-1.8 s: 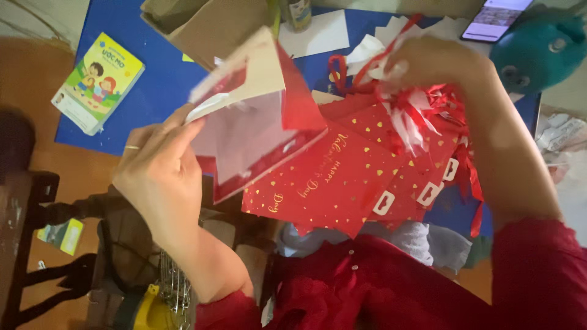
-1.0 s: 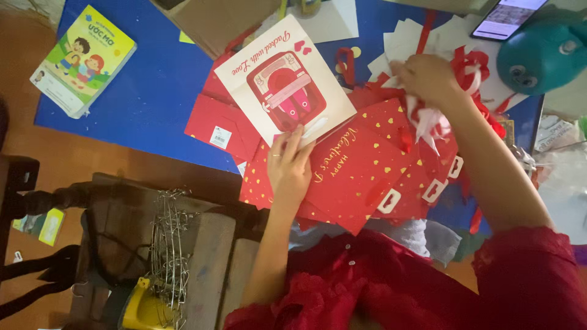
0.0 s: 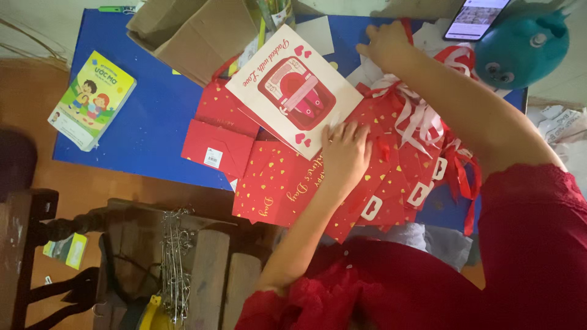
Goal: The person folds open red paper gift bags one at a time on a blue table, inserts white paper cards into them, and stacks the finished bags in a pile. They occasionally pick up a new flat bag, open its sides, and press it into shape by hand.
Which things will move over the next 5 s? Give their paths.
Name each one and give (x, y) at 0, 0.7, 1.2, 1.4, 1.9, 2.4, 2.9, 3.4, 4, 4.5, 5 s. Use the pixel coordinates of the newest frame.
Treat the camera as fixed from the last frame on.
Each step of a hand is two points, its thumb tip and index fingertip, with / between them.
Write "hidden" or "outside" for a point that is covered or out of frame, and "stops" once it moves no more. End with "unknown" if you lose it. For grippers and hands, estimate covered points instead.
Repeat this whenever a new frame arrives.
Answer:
stack of white paper cards: (404, 55) (404, 55) (404, 55) (412, 49) (415, 48) (416, 48) (411, 48) (421, 51) (393, 2) (389, 0) (340, 35)
bunch of white and red ribbons: (424, 103) (427, 96) (417, 109) (416, 101) (415, 96) (420, 95) (423, 95) (432, 87) (423, 75) (415, 83) (438, 81)
left hand: (369, 140)/(366, 125) (384, 52)/(363, 44) (388, 52)/(377, 42) (372, 48)/(367, 45) (392, 56)/(378, 71) (401, 59)/(392, 63) (400, 80)/(383, 58) (410, 79)/(405, 71) (383, 35)/(378, 29) (371, 28)/(367, 22) (332, 55)/(321, 38)
right hand: (379, 61)/(358, 48) (436, 41)/outside (413, 47)/(483, 28) (412, 47)/(483, 28) (417, 45)/(488, 28) (417, 43)/(494, 25) (427, 15)/outside (429, 29)/outside (449, 7)/outside (460, 20)/outside (426, 63)/(447, 28)

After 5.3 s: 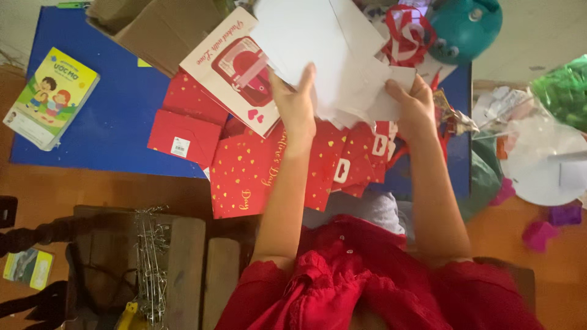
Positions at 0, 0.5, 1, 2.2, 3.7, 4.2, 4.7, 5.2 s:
cream Packed with Love gift bag: (234, 72) (234, 72) (234, 72) (293, 95) (342, 130) (375, 140) (360, 132) (361, 138)
stack of white paper cards: (326, 55) (374, 117) (411, 121) (418, 152) stops
left hand: (310, 68)/(287, 50) (350, 118)/(305, 83) (355, 189)/(332, 131) (263, 124)/(265, 112) (294, 114)/(304, 102) (323, 202)/(325, 139) (323, 201)/(314, 125) (295, 184)/(294, 118)
right hand: (390, 82)/(389, 74) (393, 115)/(404, 98) (449, 118)/(464, 97) (391, 137)/(444, 100) (355, 141)/(352, 139) (323, 149)/(314, 142) (317, 135)/(306, 121) (318, 147)/(302, 125)

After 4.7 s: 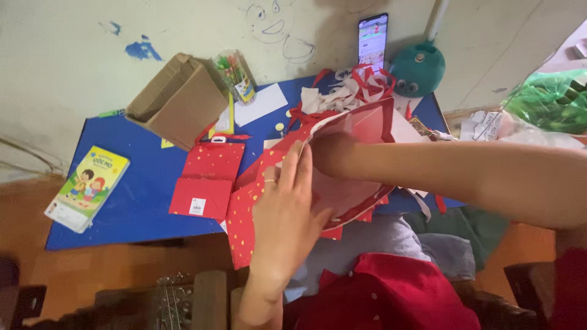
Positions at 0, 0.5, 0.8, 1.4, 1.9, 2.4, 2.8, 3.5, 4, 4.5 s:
cream Packed with Love gift bag: (353, 160) (351, 163) (360, 173) (321, 160) (328, 183) (335, 164) (319, 166) (312, 149) (321, 173) (333, 175)
left hand: (329, 213)/(306, 144) (300, 198)/(288, 139) (316, 208)/(303, 148) (281, 193)/(268, 161) (315, 226)/(261, 173) (306, 212)/(279, 174) (302, 201)/(279, 182) (289, 202)/(287, 199) (301, 210)/(304, 207) (311, 220)/(303, 193)
right hand: (318, 174)/(306, 164) (320, 182)/(302, 166) (347, 213)/(320, 198) (368, 193)/(359, 129) (365, 194)/(356, 174) (370, 185)/(366, 167) (356, 178)/(357, 155) (356, 176)/(363, 146) (415, 163)/(412, 135) (328, 204)/(329, 163)

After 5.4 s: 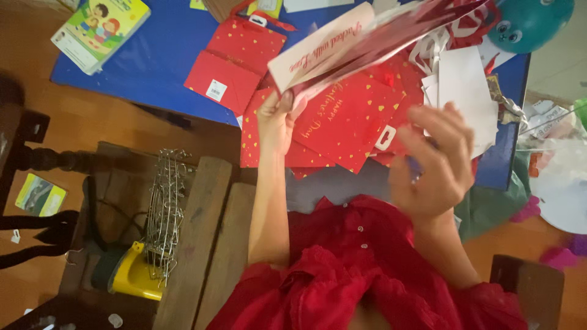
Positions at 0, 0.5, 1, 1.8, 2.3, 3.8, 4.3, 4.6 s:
cream Packed with Love gift bag: (358, 46) (379, 48) (351, 48) (253, 59) (244, 57) stops
red Happy Valentine's Day gift bag: (349, 119) (349, 119) (349, 119) (349, 119) (349, 110) (352, 123) (368, 121) (388, 108)
left hand: (287, 94)/(291, 82) (330, 117)/(325, 85) (328, 111)/(333, 96) (278, 85)/(263, 59) (322, 85)/(307, 66) (362, 151)/(359, 132) (373, 166)/(374, 151) (385, 179)/(389, 157)
right hand: (399, 146)/(402, 129) (330, 142)/(337, 105) (338, 138)/(336, 115) (337, 149)/(334, 131) (350, 143)/(356, 117) (397, 147)/(400, 125) (402, 137)/(382, 124) (389, 147)/(393, 130)

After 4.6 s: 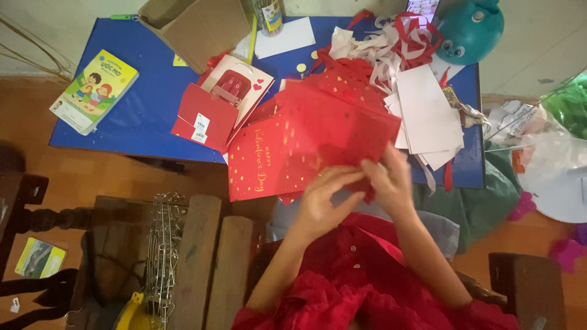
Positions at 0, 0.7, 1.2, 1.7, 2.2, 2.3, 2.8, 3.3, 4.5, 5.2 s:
red Happy Valentine's Day gift bag: (339, 128) (342, 125) (345, 115) (346, 114) (346, 112) (348, 112) (350, 108) (351, 97) (352, 126) (343, 129)
left hand: (360, 193)/(359, 172) (327, 177)/(332, 156) (337, 165)/(338, 146) (372, 162)/(333, 124) (369, 151)/(323, 111) (369, 155)/(333, 109) (350, 148)/(346, 141) (316, 107)/(321, 91) (320, 80)/(318, 71) (291, 93)/(292, 67)
right hand: (364, 162)/(366, 147) (345, 186)/(333, 172) (345, 172)/(342, 166) (350, 172)/(352, 171) (350, 169)/(347, 163) (351, 168)/(348, 165) (354, 164)/(350, 156) (340, 129)/(332, 123) (396, 137)/(449, 102) (409, 134)/(443, 121)

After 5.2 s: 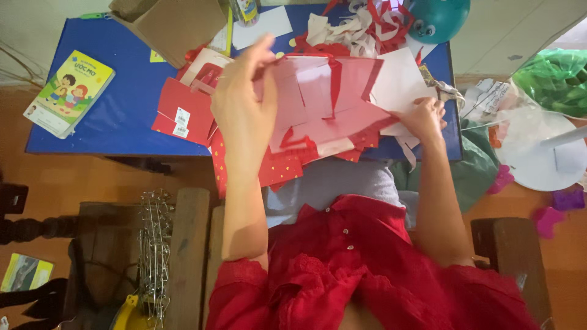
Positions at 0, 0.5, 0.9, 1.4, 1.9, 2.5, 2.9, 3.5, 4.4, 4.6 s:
red Happy Valentine's Day gift bag: (323, 105) (316, 79) (314, 77) (320, 56) (314, 55) (349, 104) (349, 91) (338, 87) (320, 86) (337, 88)
white paper card: (402, 78) (402, 78) (402, 78) (392, 86) (425, 51) (351, 109) hidden hidden (314, 86) (326, 91)
left hand: (268, 71)/(268, 44) (244, 71)/(235, 28) (244, 66)/(247, 38) (334, 77)/(322, 39) (322, 72)/(308, 32) (324, 158)/(322, 148) (334, 161)/(336, 147) (316, 147)/(322, 137) (295, 129)/(293, 121) (298, 135)/(288, 123)
right hand: (390, 115)/(421, 101) (370, 122)/(421, 96) (369, 124)/(416, 93) (380, 118)/(410, 83) (451, 73)/(456, 66) (375, 88)/(371, 85) (340, 87)/(334, 78) (307, 69)/(305, 62) (403, 94)/(391, 88) (424, 85)/(406, 71)

